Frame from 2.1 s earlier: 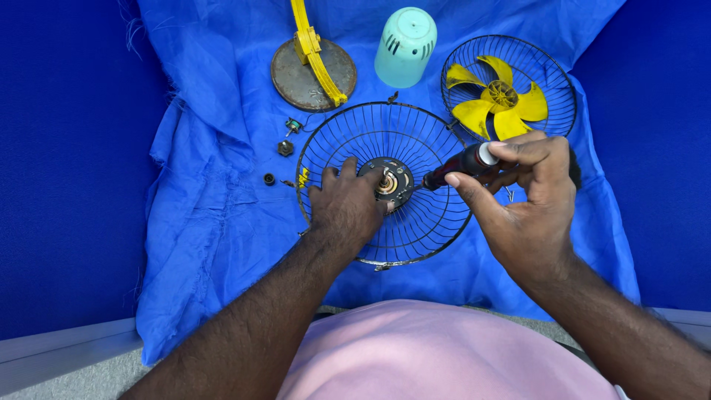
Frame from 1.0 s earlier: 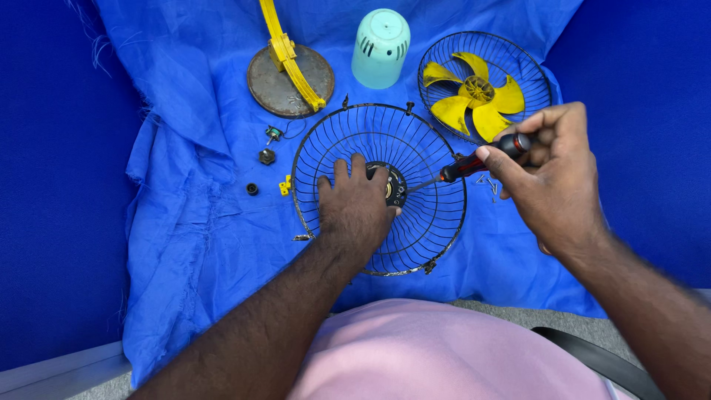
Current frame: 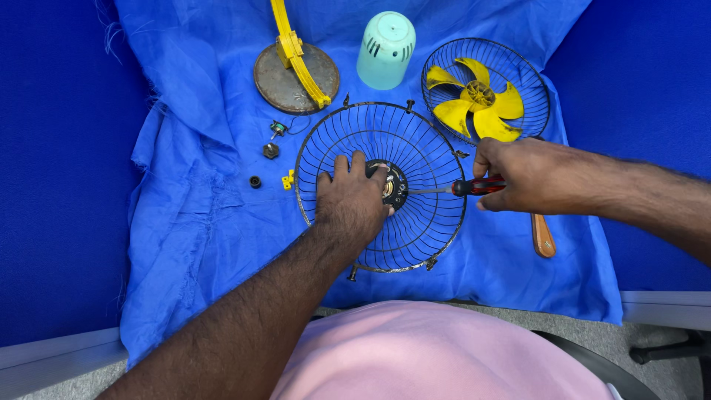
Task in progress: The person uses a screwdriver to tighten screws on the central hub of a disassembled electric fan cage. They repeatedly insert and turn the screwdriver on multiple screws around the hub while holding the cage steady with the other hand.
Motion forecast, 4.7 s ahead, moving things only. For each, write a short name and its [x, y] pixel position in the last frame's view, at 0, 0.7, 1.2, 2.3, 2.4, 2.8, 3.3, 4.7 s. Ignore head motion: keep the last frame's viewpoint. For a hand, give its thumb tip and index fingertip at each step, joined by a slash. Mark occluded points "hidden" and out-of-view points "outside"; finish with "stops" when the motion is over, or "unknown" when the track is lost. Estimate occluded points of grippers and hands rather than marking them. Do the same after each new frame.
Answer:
red and black screwdriver: [464, 188] [445, 164] [457, 176] [449, 178] [447, 179] [455, 180] stops
right hand: [474, 208]/[486, 177] [452, 174]/[451, 154] [466, 197]/[459, 166] [481, 185]/[459, 164] [471, 189]/[447, 172] [469, 181]/[468, 171] [474, 190]/[450, 177] [468, 197]/[459, 178]

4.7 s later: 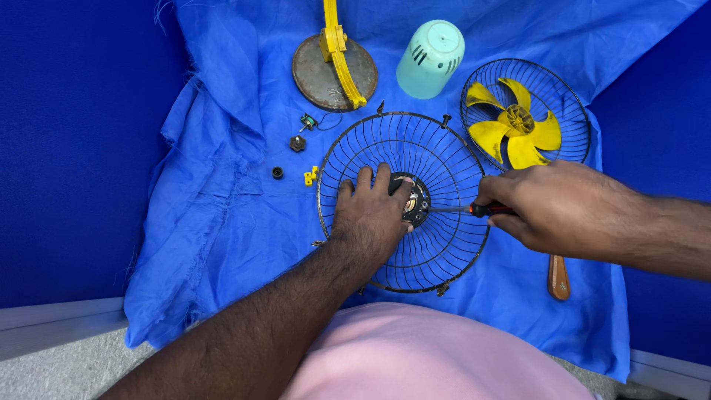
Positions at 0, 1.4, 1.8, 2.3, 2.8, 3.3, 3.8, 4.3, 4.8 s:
right hand: [498, 228]/[491, 206] [507, 191]/[511, 201] [508, 216]/[495, 194] [497, 194]/[508, 215] [507, 219]/[488, 198] [491, 201]/[501, 216] [510, 228]/[493, 204] [493, 224]/[493, 206] [491, 199]/[503, 209]

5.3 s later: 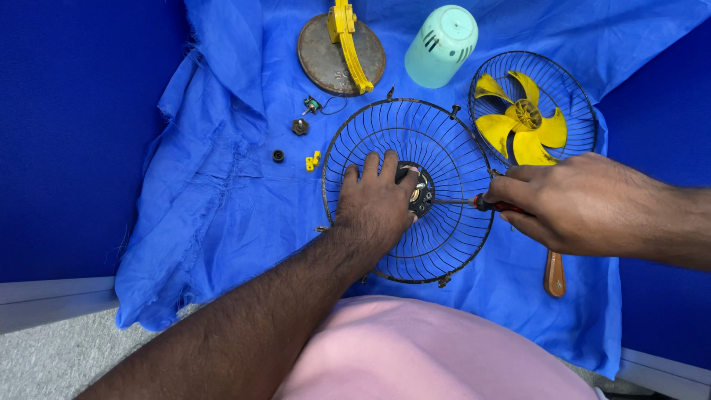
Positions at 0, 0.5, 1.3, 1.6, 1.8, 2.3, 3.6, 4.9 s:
red and black screwdriver: [489, 202] [495, 198] [482, 200] [482, 200] [486, 206] [500, 194] [564, 200] [541, 212]
black wire fan cage with motor hub: [409, 191] [412, 189] [409, 190] [410, 187] [410, 188] [411, 188] [429, 173] [425, 181]
left hand: [412, 223]/[411, 169] [414, 222]/[415, 169] [413, 220]/[412, 169] [413, 220]/[414, 165] [412, 221]/[415, 166] [411, 221]/[413, 169] [330, 148]/[335, 134] [365, 177]/[352, 178]
right hand: [505, 224]/[483, 200] [499, 189]/[517, 212] [532, 219]/[487, 193] [518, 226]/[497, 202] [503, 213]/[507, 210] [509, 188]/[522, 205] [531, 200]/[524, 187] [518, 206]/[513, 197]

